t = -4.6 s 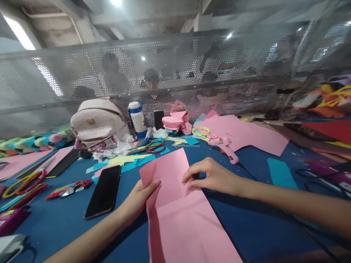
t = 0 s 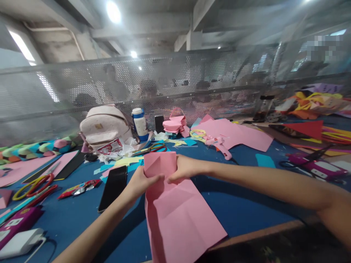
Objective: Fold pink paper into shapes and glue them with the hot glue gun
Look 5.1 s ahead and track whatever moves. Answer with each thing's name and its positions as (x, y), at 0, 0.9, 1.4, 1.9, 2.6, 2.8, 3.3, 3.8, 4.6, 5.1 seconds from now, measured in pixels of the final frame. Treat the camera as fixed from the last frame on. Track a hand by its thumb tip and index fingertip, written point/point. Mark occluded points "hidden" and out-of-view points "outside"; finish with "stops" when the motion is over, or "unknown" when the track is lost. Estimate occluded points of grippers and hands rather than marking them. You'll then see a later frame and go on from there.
creased pink paper sheet: (177, 206) (173, 158) (172, 162) (173, 165) (179, 176) (180, 176) (175, 179) (184, 200) (184, 200) (180, 197)
left hand: (165, 173)/(163, 170) (171, 172)/(166, 170) (169, 172)/(164, 169) (155, 163)/(151, 158) (187, 202)/(185, 178) (189, 200)/(185, 179) (187, 196)/(187, 184) (165, 162)/(168, 158) (175, 170)/(173, 173) (177, 175)/(174, 167)
right hand: (169, 181)/(165, 172) (185, 150)/(184, 153) (186, 150)/(185, 156) unknown

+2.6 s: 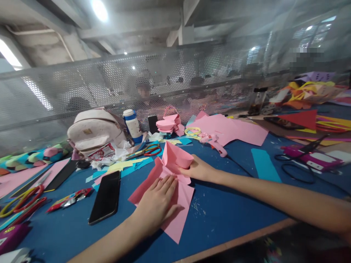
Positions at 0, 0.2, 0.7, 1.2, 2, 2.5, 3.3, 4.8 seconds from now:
creased pink paper sheet: (173, 179) (173, 179) (168, 183) (178, 204) (178, 204) (173, 201) (171, 199) (139, 202)
left hand: (182, 205)/(179, 180) (183, 204)/(179, 181) (180, 200)/(181, 186) (155, 166)/(160, 160) (168, 172)/(166, 176) (169, 177)/(167, 169) (162, 172)/(163, 166) unknown
right hand: (180, 169)/(185, 171) (179, 171)/(183, 173) (176, 174)/(176, 172) (178, 171)/(182, 167) (174, 177)/(171, 172) unknown

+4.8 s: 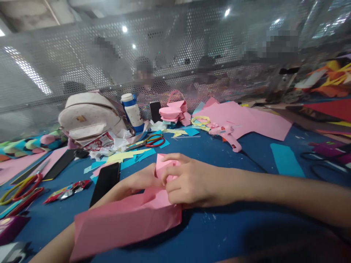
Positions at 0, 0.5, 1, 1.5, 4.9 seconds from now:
creased pink paper sheet: (137, 212) (136, 192) (153, 198) (178, 201) (183, 176)
right hand: (174, 201)/(178, 203) (177, 215)/(178, 204) (182, 166)/(174, 177) (179, 168)/(183, 166) (190, 208)/(176, 204)

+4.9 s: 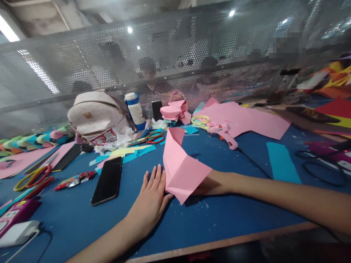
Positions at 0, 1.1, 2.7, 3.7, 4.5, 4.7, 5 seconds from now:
creased pink paper sheet: (180, 168) (169, 156) (169, 153) (172, 153) (163, 151) (162, 163) (164, 167)
right hand: (184, 195)/(172, 192) (180, 185)/(176, 184) (180, 182)/(178, 181) (173, 179)/(170, 181) (175, 169)/(176, 173) (173, 166)/(178, 168) (167, 164)/(174, 164)

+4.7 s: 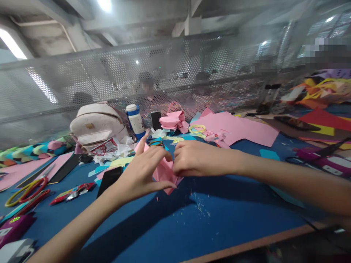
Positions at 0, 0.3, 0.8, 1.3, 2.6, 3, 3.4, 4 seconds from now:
creased pink paper sheet: (165, 172) (166, 175) (165, 177) (168, 160) (173, 170) (173, 171) (172, 170) (175, 172)
left hand: (177, 186)/(174, 161) (170, 179)/(171, 179) (169, 179)/(171, 183) (168, 172)/(168, 160) (164, 181)/(167, 182) (164, 180)/(168, 181) (165, 180)/(166, 186) (172, 185)/(152, 149)
right hand: (175, 174)/(180, 176) (169, 172)/(175, 172) (169, 174)/(173, 174) (173, 161)/(174, 162) (176, 173)/(178, 173) (176, 173)/(173, 173) (177, 171)/(177, 175) (179, 165)/(171, 164)

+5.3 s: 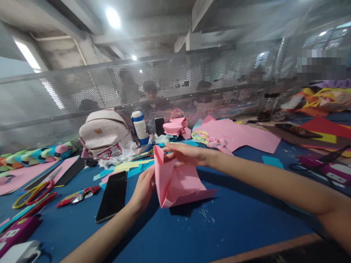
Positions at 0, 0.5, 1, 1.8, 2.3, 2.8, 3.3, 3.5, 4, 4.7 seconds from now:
creased pink paper sheet: (177, 181) (169, 189) (171, 183) (189, 180) (191, 181) (194, 183) (194, 182) (193, 183) (193, 182) (175, 167)
right hand: (164, 146)/(157, 159) (176, 159)/(166, 160) (173, 227)/(165, 186) (173, 180)/(170, 171) (175, 177)/(172, 172) (178, 175)/(173, 169) (177, 173)/(173, 170) (176, 174)/(173, 171) (177, 178)/(174, 174) (182, 172)/(185, 160)

